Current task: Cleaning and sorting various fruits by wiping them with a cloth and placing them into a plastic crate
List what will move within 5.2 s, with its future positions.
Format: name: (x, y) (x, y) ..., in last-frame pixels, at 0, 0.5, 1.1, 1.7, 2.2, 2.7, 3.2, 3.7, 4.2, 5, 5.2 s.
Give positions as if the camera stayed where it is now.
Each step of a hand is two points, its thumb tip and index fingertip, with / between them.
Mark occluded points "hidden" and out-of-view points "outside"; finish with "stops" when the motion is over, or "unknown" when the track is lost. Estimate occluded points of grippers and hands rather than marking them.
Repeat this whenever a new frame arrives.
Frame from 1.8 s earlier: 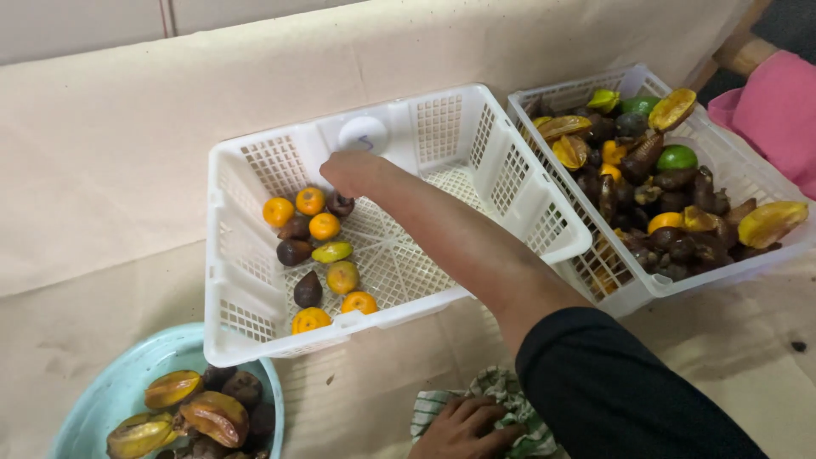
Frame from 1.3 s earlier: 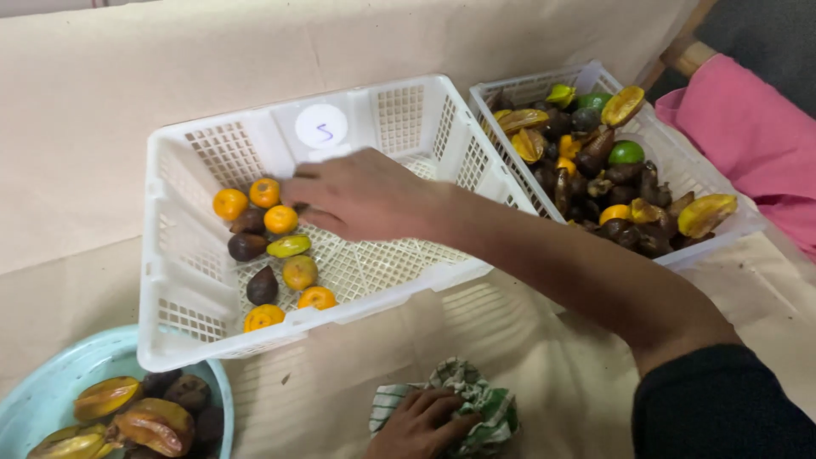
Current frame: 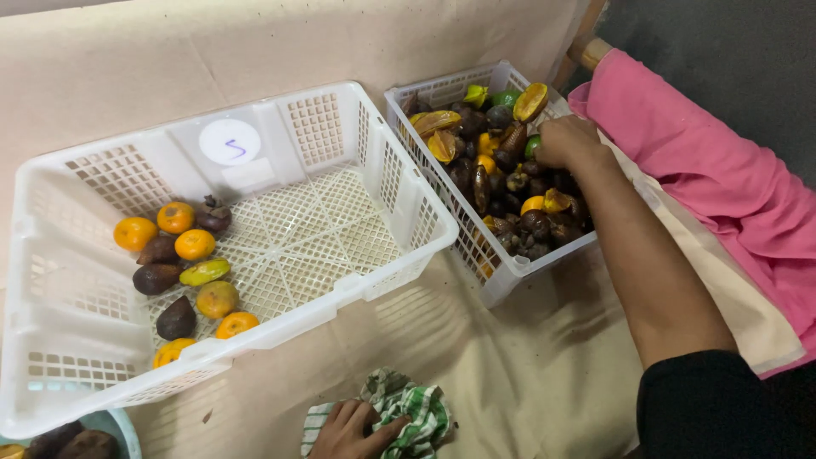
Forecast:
green avocado with dark blemish: (534, 148) (535, 142) (433, 292) (342, 381) (335, 387) (344, 384) (336, 385) (315, 379) (317, 394) (313, 391) (314, 399)
green and white checked cloth: (393, 414) (393, 414) (389, 424) outside outside outside outside outside (364, 456) outside (362, 442)
left hand: (400, 442)/(407, 413) (398, 439)/(410, 412) (373, 458)/(370, 380) (344, 405)/(320, 360) (352, 402)/(326, 358) (342, 405)/(317, 357) (338, 402)/(318, 356) (281, 384)/(311, 352) (290, 391)/(309, 353) (291, 390)/(300, 355) (287, 402)/(310, 357)
right hand: (537, 152)/(549, 141) (527, 157)/(544, 137) (463, 322)/(438, 254) (365, 377)/(346, 362) (361, 396)/(357, 360) (365, 394)/(348, 360) (364, 409)/(354, 360) outside/(399, 429) (388, 416)/(390, 399) outside/(363, 455) (375, 393)/(376, 385)

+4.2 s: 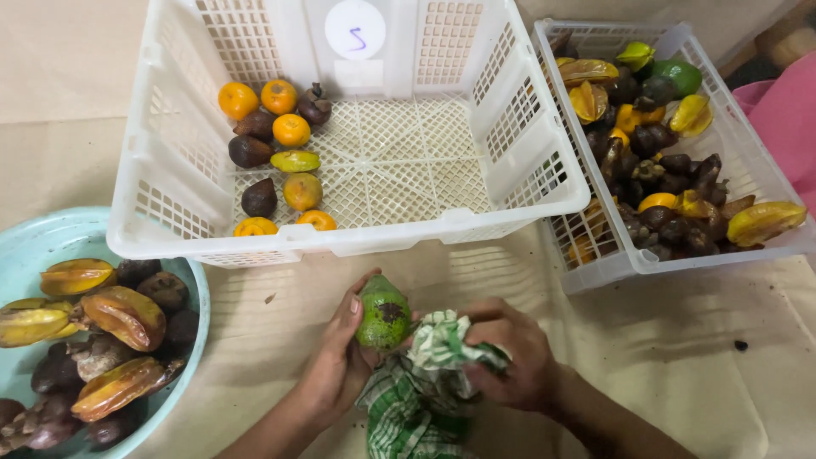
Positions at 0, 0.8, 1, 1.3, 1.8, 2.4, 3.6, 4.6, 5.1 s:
green avocado with dark blemish: (381, 314) (376, 309) (380, 318) (415, 346) (389, 318) (397, 324) (394, 349) (392, 339) (392, 333)
green and white checked cloth: (425, 389) (406, 390) (422, 375) (436, 376) (419, 386) (417, 395) (414, 400) (421, 389) (416, 393)
left hand: (359, 302)/(378, 272) (357, 301)/(368, 271) (356, 311)/(381, 276) (408, 340)/(418, 301) (370, 306)/(389, 278) (373, 307)/(401, 292) (385, 316)/(403, 310) (378, 310)/(394, 312) (372, 302)/(397, 316)
right hand: (459, 360)/(465, 345) (434, 398)/(426, 388) (447, 334)/(450, 326) (476, 308)/(481, 295) (429, 372)/(414, 359) (402, 389)/(392, 355) (408, 334)/(398, 330) (399, 374)/(381, 366) (394, 368)/(385, 358)

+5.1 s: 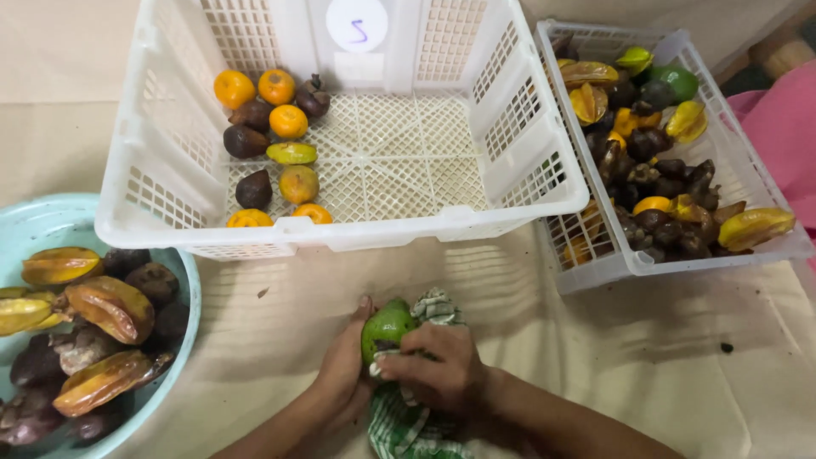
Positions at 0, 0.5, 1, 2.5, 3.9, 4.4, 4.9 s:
green avocado with dark blemish: (388, 334) (390, 353) (388, 352) (383, 354) (387, 338) (383, 327) (383, 331)
green and white checked cloth: (413, 395) (414, 413) (417, 410) (419, 392) (419, 381) (413, 385) (413, 386)
right hand: (392, 370)/(382, 360) (403, 322)/(397, 318) (401, 326)/(394, 317) (395, 352)/(389, 341) (391, 371)/(378, 362) (384, 367)/(373, 361) (375, 388)/(369, 366)

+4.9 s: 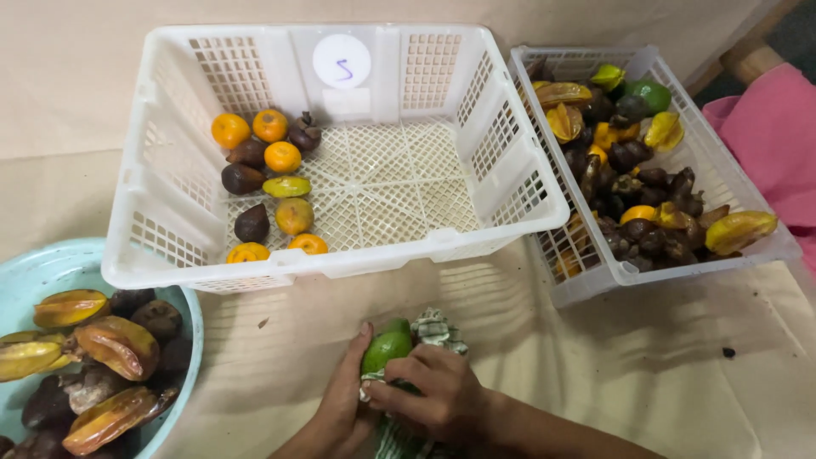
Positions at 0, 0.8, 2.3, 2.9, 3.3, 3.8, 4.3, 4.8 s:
green avocado with dark blemish: (386, 349) (380, 357) (386, 348) (387, 354) (393, 359) (388, 368) (382, 359) (377, 360)
green and white checked cloth: (413, 402) (417, 416) (418, 402) (421, 423) (425, 424) (423, 425) (423, 391) (423, 407)
left hand: (370, 320)/(404, 344) (365, 328)/(398, 329) (368, 328)/(412, 343) (373, 334)/(401, 329) (381, 338)/(405, 334) (376, 339)/(399, 338) (373, 327)/(406, 345) (359, 324)/(395, 335)
right hand: (376, 405)/(370, 384) (393, 359)/(383, 346) (387, 396)/(375, 388) (400, 347)/(387, 340) (405, 356)/(390, 345) (400, 354)/(389, 348) (390, 404)/(372, 397) (391, 387)/(372, 383)

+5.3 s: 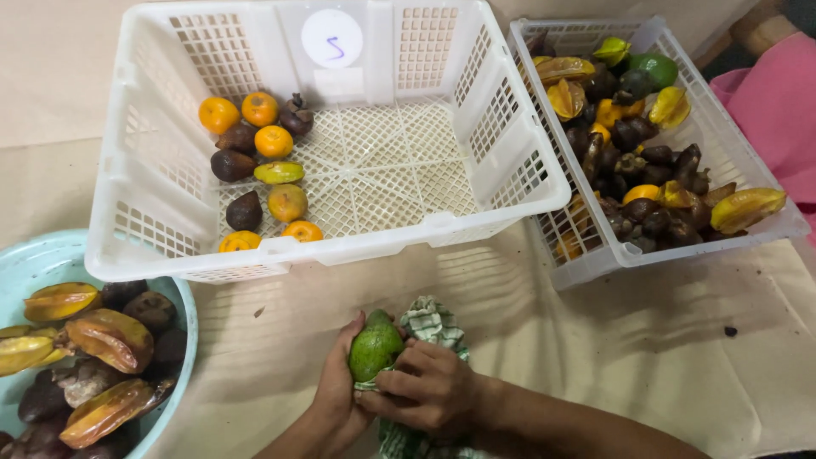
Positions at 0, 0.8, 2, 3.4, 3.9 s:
green avocado with dark blemish: (375, 348) (385, 365) (377, 344) (357, 334) (415, 213)
green and white checked cloth: (418, 389) (422, 415) (425, 398) (402, 404) (399, 388)
left hand: (361, 315)/(396, 331) (365, 318)/(396, 320) (369, 313)/(393, 325) (302, 305)/(348, 292) (415, 397)/(413, 320)
right hand: (375, 398)/(362, 395) (392, 328)/(382, 324) (386, 376)/(370, 369) (352, 410)/(352, 313) (413, 279)/(411, 181)

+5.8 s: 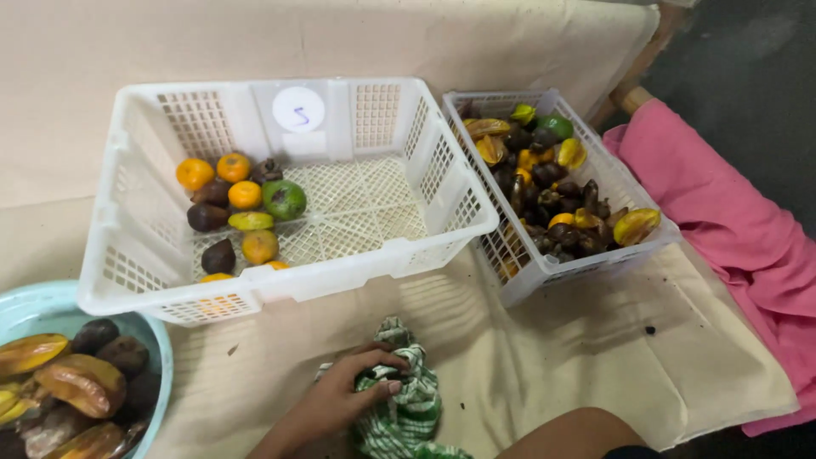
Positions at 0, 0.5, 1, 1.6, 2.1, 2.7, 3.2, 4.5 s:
green and white checked cloth: (398, 398) (381, 407) (368, 399) (373, 390) (378, 387) (376, 382) (370, 382) (346, 404)
small orange tangerine: (523, 176) (523, 176) (523, 176) (523, 176) (523, 176) (520, 177) (540, 161) (330, 335)
left hand: (399, 384)/(408, 369) (369, 372)/(382, 364) (351, 368)/(364, 360) (356, 377)/(369, 367) (360, 380)/(373, 370) (363, 381)/(375, 370) (361, 380)/(371, 369) (331, 349)/(322, 322)

